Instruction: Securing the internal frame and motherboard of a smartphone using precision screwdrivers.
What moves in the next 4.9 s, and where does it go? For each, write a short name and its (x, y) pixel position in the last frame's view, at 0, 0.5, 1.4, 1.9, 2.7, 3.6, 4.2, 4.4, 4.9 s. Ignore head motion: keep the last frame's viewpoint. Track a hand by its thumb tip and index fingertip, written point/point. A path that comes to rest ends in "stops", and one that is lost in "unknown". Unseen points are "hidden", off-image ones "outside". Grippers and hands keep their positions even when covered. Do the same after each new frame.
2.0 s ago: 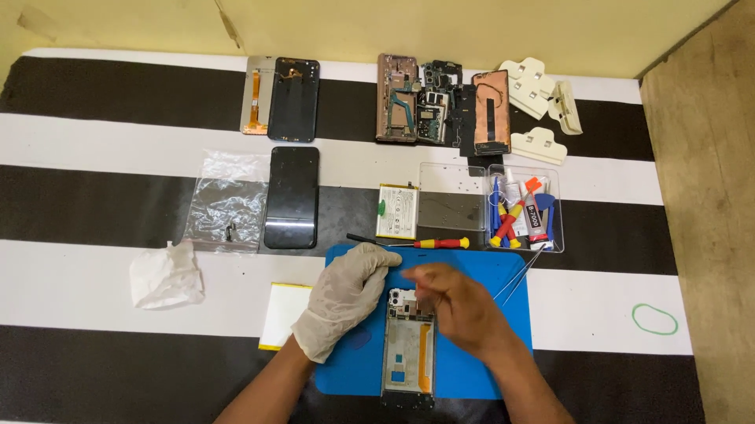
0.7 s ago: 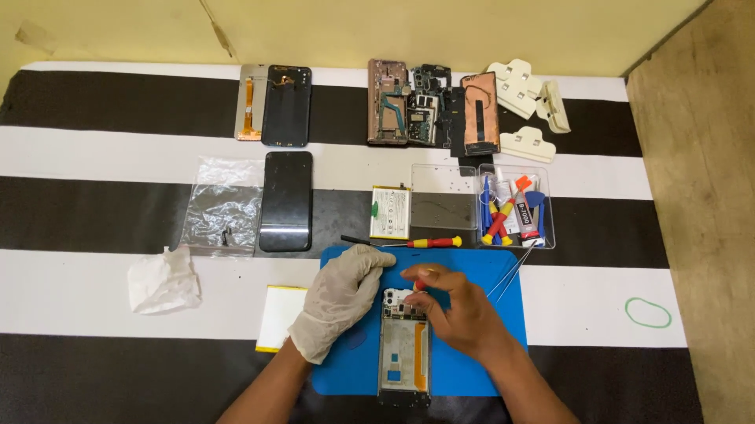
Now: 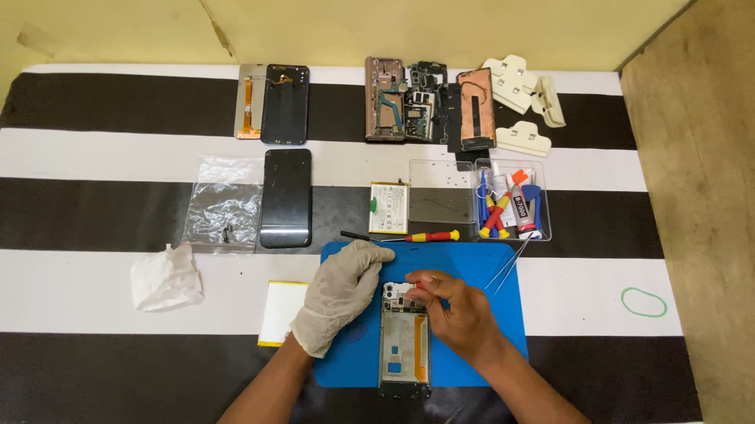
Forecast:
red and yellow precision screwdriver: (420, 285) (424, 287) (462, 268) (459, 267) (454, 274) (482, 196) (472, 200) (473, 199) (500, 225)
right hand: (422, 294)/(424, 280) (419, 298)/(419, 281) (453, 280)/(488, 243) (449, 279)/(484, 239) (441, 288)/(469, 246) (474, 204)/(515, 179) (464, 207)/(497, 185) (464, 208)/(498, 186) (492, 233)/(539, 200)

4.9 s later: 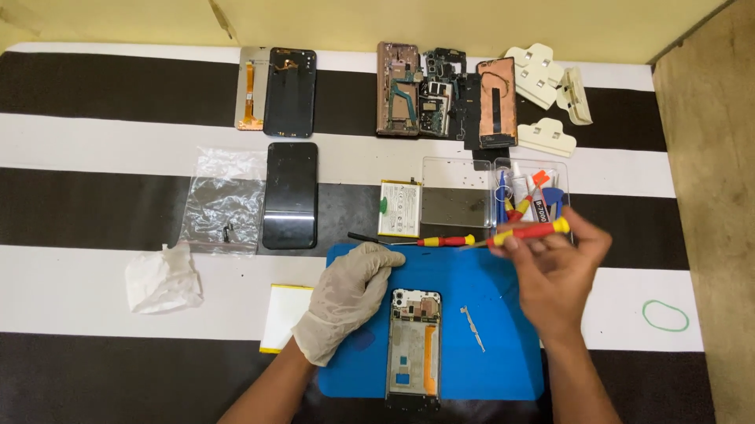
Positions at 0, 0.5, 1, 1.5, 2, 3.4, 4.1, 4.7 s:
red and yellow precision screwdriver: (521, 233) (486, 296) (484, 293) (484, 293) (485, 293) (474, 313) (459, 323) (447, 318)
right hand: (511, 242)/(566, 208) (481, 305)/(515, 273) (481, 298)/(511, 270) (480, 298)/(509, 268) (481, 298)/(510, 268) (470, 320)/(490, 288) (450, 333)/(472, 316) (434, 331)/(453, 309)

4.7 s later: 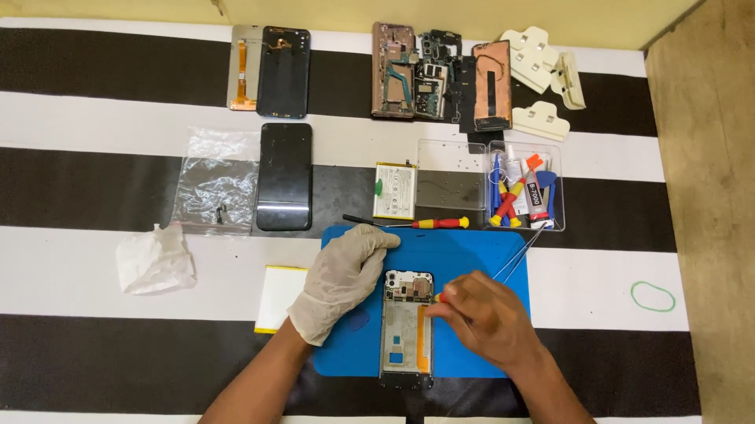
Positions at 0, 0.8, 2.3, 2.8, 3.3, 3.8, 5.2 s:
left hand: (381, 249)/(396, 239) (381, 248)/(395, 240) (381, 250)/(395, 241) (381, 250)/(395, 239) (380, 250)/(394, 241) (384, 255)/(402, 240) (383, 274)/(410, 260)
right hand: (429, 313)/(448, 288) (442, 313)/(446, 287) (451, 306)/(449, 288) (444, 303)/(444, 291) (433, 312)/(449, 288) (444, 304)/(452, 277) (449, 301)/(452, 282)

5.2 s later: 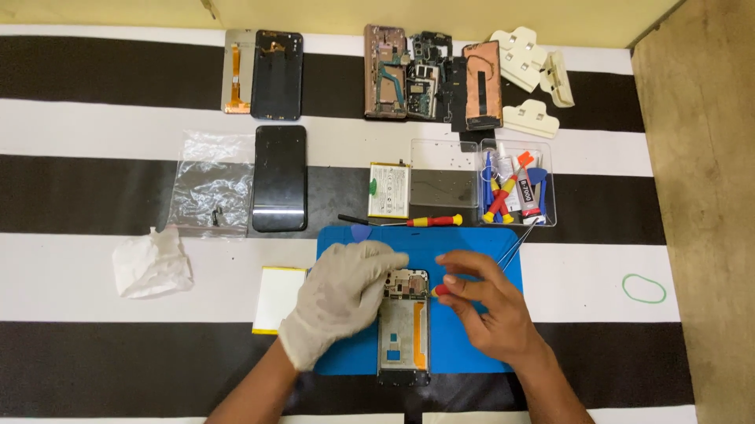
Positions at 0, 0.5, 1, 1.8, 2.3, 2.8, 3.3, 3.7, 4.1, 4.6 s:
red and yellow precision screwdriver: (440, 290) (441, 287) (464, 272) (466, 270) (475, 270) (482, 266) stops
right hand: (444, 298)/(446, 279) (448, 299)/(444, 279) (463, 274)/(480, 247) (465, 271)/(482, 244) (474, 272)/(495, 244) (481, 271)/(507, 245) (479, 272)/(502, 243) stops

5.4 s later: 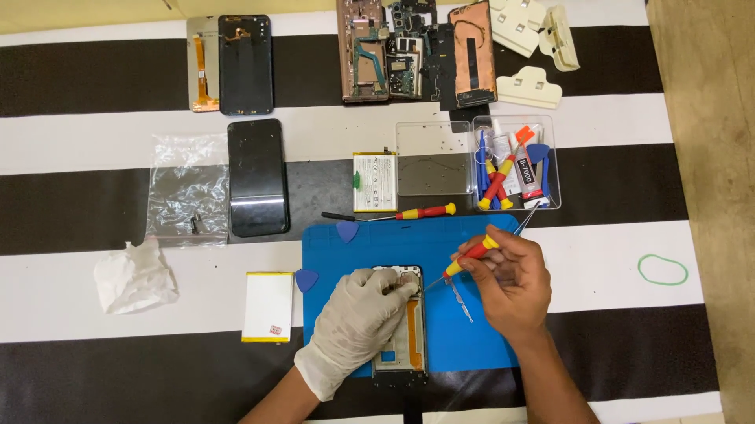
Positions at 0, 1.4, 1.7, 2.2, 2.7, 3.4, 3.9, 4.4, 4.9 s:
red and yellow precision screwdriver: (465, 259) (449, 271) (443, 280) (434, 291) (436, 292) (429, 282) (424, 293) (426, 280) (426, 278)
right hand: (467, 265)/(489, 233) (447, 277)/(465, 251) (440, 290)/(452, 264) (439, 300)/(437, 284) (434, 300)/(444, 288) (425, 295)/(427, 283) (422, 299)/(425, 287) (425, 292)/(426, 274) (423, 293)/(425, 271)

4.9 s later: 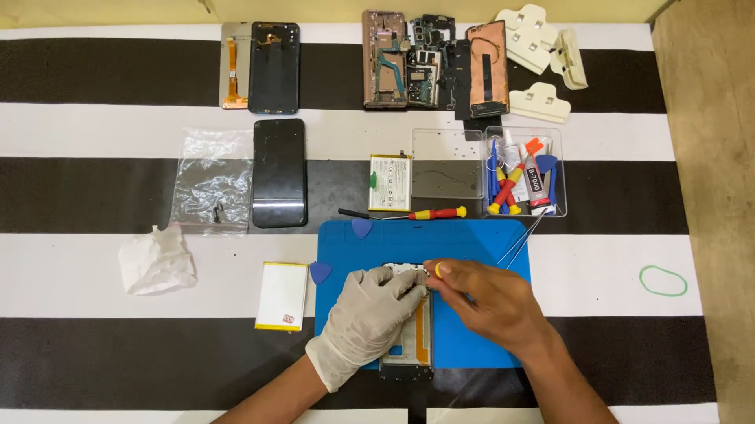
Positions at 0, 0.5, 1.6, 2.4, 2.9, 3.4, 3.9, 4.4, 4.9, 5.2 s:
red and yellow precision screwdriver: (438, 273) (440, 276) (450, 285) (448, 293) (438, 286) (450, 291) (452, 282) (446, 285) (445, 281) (443, 277)
left hand: (412, 295)/(421, 282) (413, 293)/(419, 282) (414, 298)/(420, 283) (411, 298)/(421, 283) (413, 296)/(418, 280) (411, 298)/(420, 286) (397, 287)/(415, 260) (447, 291)/(444, 295) (450, 289)/(445, 283) (448, 285)/(448, 279)
right hand: (433, 289)/(438, 265) (436, 291)/(439, 273) (449, 285)/(459, 280) (449, 297)/(456, 293) (434, 299)/(430, 287) (443, 302)/(454, 289) (450, 295)/(463, 280) (435, 299)/(448, 288) (445, 291)/(452, 281) (444, 289)/(449, 274)

